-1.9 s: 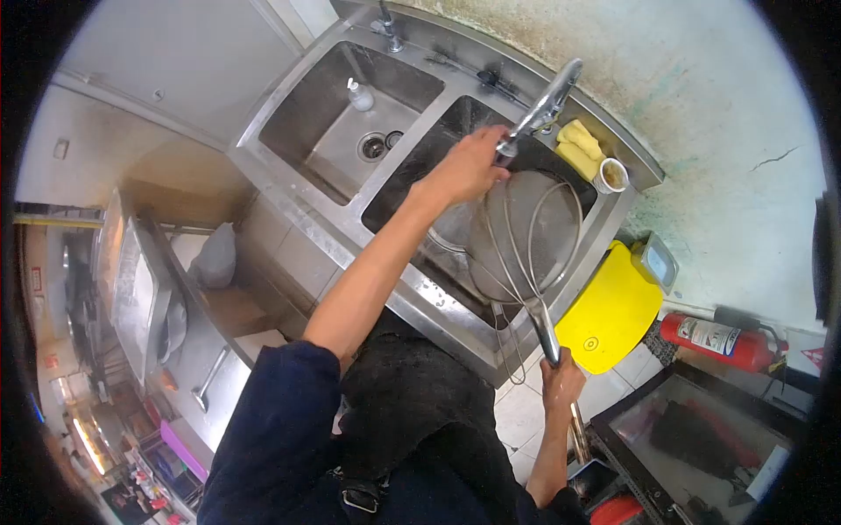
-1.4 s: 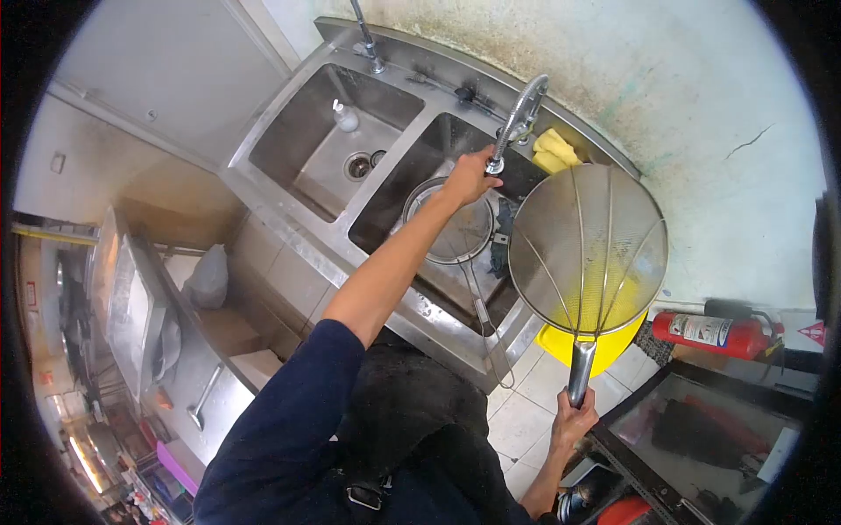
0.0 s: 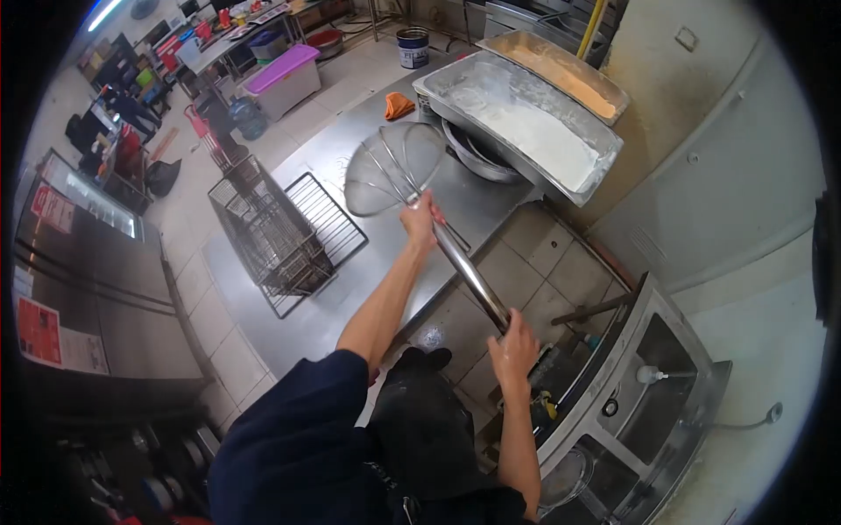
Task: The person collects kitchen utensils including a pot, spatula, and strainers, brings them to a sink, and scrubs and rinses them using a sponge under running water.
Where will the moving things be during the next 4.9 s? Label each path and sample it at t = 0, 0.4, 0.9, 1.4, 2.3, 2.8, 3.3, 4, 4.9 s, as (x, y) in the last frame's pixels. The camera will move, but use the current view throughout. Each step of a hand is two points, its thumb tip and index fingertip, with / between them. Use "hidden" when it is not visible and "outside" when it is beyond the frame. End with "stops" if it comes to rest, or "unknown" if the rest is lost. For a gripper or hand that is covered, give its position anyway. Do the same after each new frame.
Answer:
large mesh strainer with thick steel handle: (401, 177) (390, 155) (397, 161) (467, 242) stops
mesh strainer with wire loop handle: (562, 479) (562, 479) (562, 479) (563, 480) (581, 512) (577, 506) (577, 502) (574, 491) (595, 499)
yellow sponge: outside outside outside outside outside outside outside outside (610, 490)
left hand: (429, 189)/(430, 202) (413, 172)/(410, 177) (399, 163)/(400, 165) (564, 378)/(568, 366) (565, 511)/(552, 509) (584, 503)/(578, 496) (584, 502)/(577, 493) (586, 499)/(581, 492) (599, 500)/(599, 486)
right hand: (493, 339)/(516, 310) (538, 446)/(552, 439) (582, 490)/(580, 487) (502, 505)/(514, 509) outside outside outside outside (605, 497)/(616, 494)

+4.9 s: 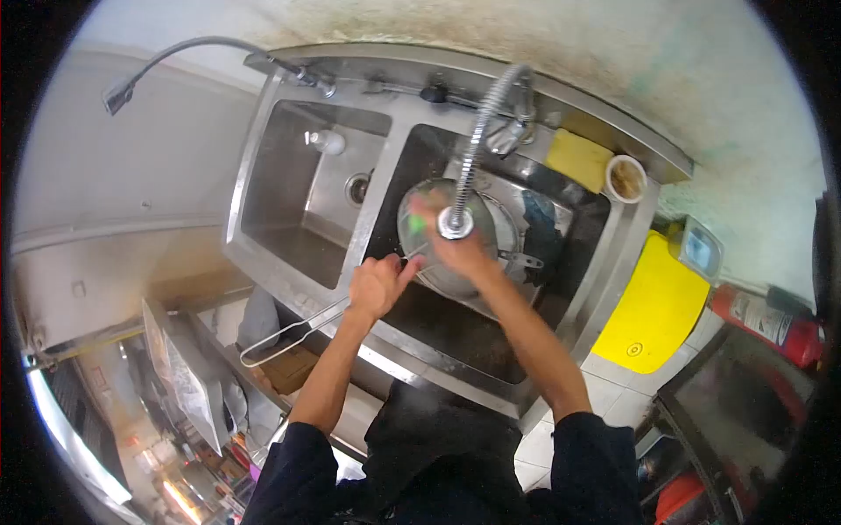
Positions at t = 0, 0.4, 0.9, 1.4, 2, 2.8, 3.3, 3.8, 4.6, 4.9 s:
mesh strainer with wire loop handle: (444, 236) (449, 242) (443, 198) (443, 197) (452, 229) (453, 232) (458, 223) (477, 246) (444, 224) (453, 216)
yellow sponge: (424, 213) (459, 181) (461, 197) (486, 239) (525, 221) (520, 209) (503, 196) (464, 213) (396, 243) (389, 234)
left hand: (421, 263)/(396, 275) (421, 251)/(395, 262) (423, 227)/(416, 250) (410, 230)/(409, 264) (415, 229)/(419, 239) (409, 226)/(405, 249) (417, 222)/(412, 244) (444, 279)/(419, 223) (417, 277)/(406, 293) (426, 274)/(420, 282)
right hand: (435, 221)/(423, 204) (455, 180)/(456, 178) (441, 210)/(443, 194) (464, 251)/(474, 229) (516, 230)/(529, 221) (517, 209)/(518, 209) (494, 213)/(504, 199) (540, 216)/(523, 214) (407, 248)/(391, 231) (389, 242)/(373, 232)

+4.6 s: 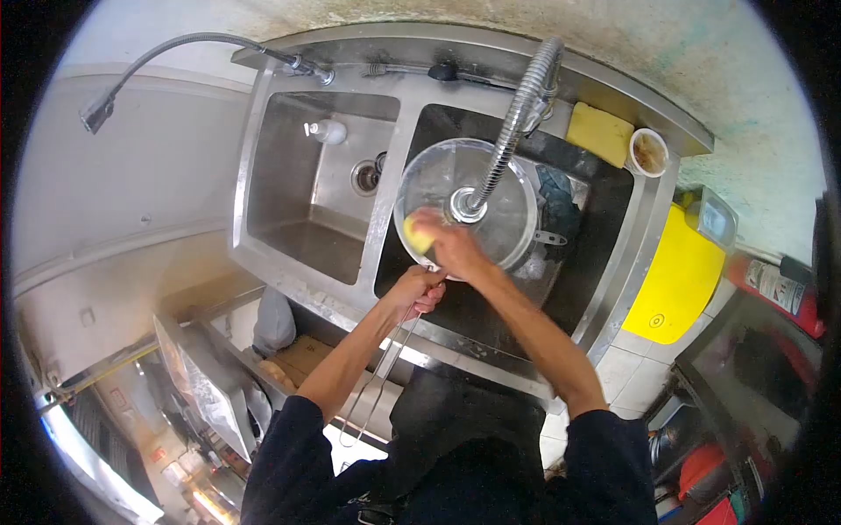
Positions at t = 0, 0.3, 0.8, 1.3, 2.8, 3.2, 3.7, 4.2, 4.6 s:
mesh strainer with wire loop handle: (465, 207) (473, 198) (446, 179) (440, 203) (430, 206) (417, 194) (401, 158) (398, 149) (335, 111)
yellow sponge: (419, 232) (411, 223) (444, 234) (427, 250) (472, 146) (470, 146) (401, 221) (410, 207) (433, 214)
left hand: (444, 266)/(435, 284) (453, 262)/(449, 271) (433, 252)/(428, 264) (423, 265)/(418, 273) (416, 276)/(404, 285) (408, 267)/(396, 275) (390, 238)/(382, 252) (398, 224)/(393, 235) (365, 173)/(375, 203)
right hand: (431, 237)/(414, 221) (411, 232)/(394, 222) (448, 258)/(427, 246) (437, 266)/(424, 247) (466, 161)/(451, 130) (473, 172)/(466, 142) (401, 248)/(381, 230) (405, 228)/(394, 206) (435, 216)/(440, 202)

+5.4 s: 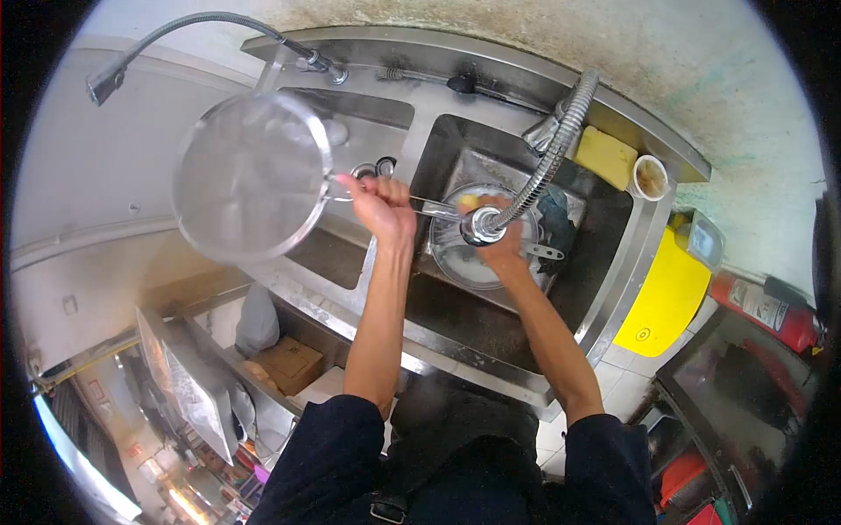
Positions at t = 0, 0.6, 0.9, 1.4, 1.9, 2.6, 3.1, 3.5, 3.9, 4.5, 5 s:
mesh strainer with wire loop handle: (255, 177) (275, 210) (271, 222) (295, 192) (304, 201) (257, 231) (407, 198) (481, 209) (502, 228) (510, 245) (470, 270)
yellow sponge: (469, 203) (511, 218) (529, 225) (704, 254) (701, 237) stops
left hand: (335, 178)/(371, 197) (345, 206)/(384, 217) (344, 212)/(385, 230) (376, 202)/(398, 188) (381, 207)/(414, 229) (338, 218)/(378, 235) (474, 222)/(487, 213) (477, 263)/(480, 252) (469, 256)/(469, 241) (460, 217)/(466, 209) (481, 222)/(476, 186)
right hand: (462, 212)/(474, 209) (478, 221)/(486, 215) (534, 218)/(532, 232) (720, 248)/(710, 243) (495, 236)/(495, 236) (461, 230)/(469, 237) (540, 259)/(560, 271) (595, 312)/(607, 329) (560, 371)/(549, 373) (580, 366)/(590, 353) (560, 357)/(576, 352)

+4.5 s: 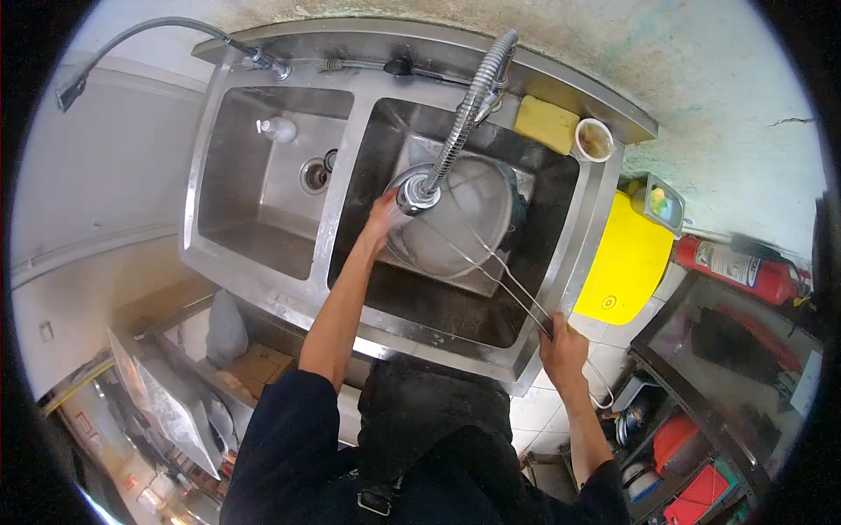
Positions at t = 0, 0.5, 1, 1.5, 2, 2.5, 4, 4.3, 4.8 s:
mesh strainer with wire loop handle: (455, 218) (415, 244) (393, 247) (404, 192) (436, 212) (437, 251) (425, 227) (465, 283) (544, 298)
left hand: (404, 196)/(411, 189) (421, 195)/(413, 161) (445, 221)/(442, 184) (435, 208)/(422, 166) (386, 205)/(375, 186) (390, 198)/(387, 198) (439, 229)/(418, 196) (425, 227)/(434, 229) (410, 278)/(405, 264)
right hand: (542, 333)/(550, 319) (518, 323)/(533, 317) (521, 297)/(535, 288) (497, 292)/(516, 291) (488, 341)/(502, 342) (516, 361)/(533, 360) (510, 332)/(529, 334) (543, 388)/(556, 389) (584, 418)/(594, 427)

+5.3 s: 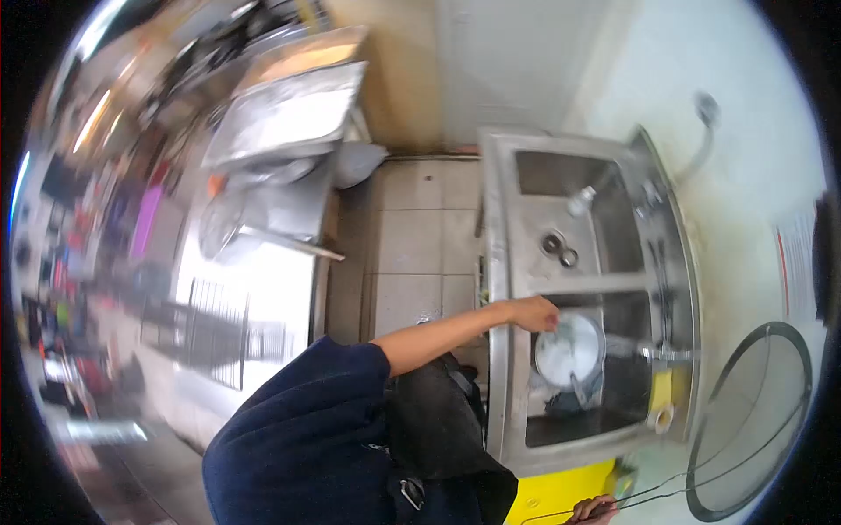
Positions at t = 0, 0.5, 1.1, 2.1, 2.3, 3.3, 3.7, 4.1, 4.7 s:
large mesh strainer with thick steel handle: (233, 226) (233, 226) (233, 226) (230, 236) (221, 238) (78, 333) (133, 518) (213, 506) (199, 474)
mesh strainer with wire loop handle: (746, 423) (295, 130) (217, 204) (211, 197) (199, 197) (53, 291) (104, 465) (199, 517) (184, 486)
long metal spatula: hidden (300, 235) (300, 235) hidden hidden (267, 238) (287, 301) (161, 426) (135, 391)
left hand: (552, 331)/(551, 327) (296, 251)/(302, 248) (267, 274)/(272, 272) (242, 208)/(248, 211) (235, 209)/(235, 211) (96, 316)/(100, 323) (163, 500)/(166, 502) outside (207, 507)/(208, 509)
right hand: (619, 506)/(602, 501) (349, 259)/(354, 266) (263, 217)/(268, 209) (258, 235)/(250, 216) (242, 229)/(237, 212) (317, 277)/(324, 273) (342, 402)/(349, 403) (211, 474)/(215, 473) (155, 414)/(158, 413)

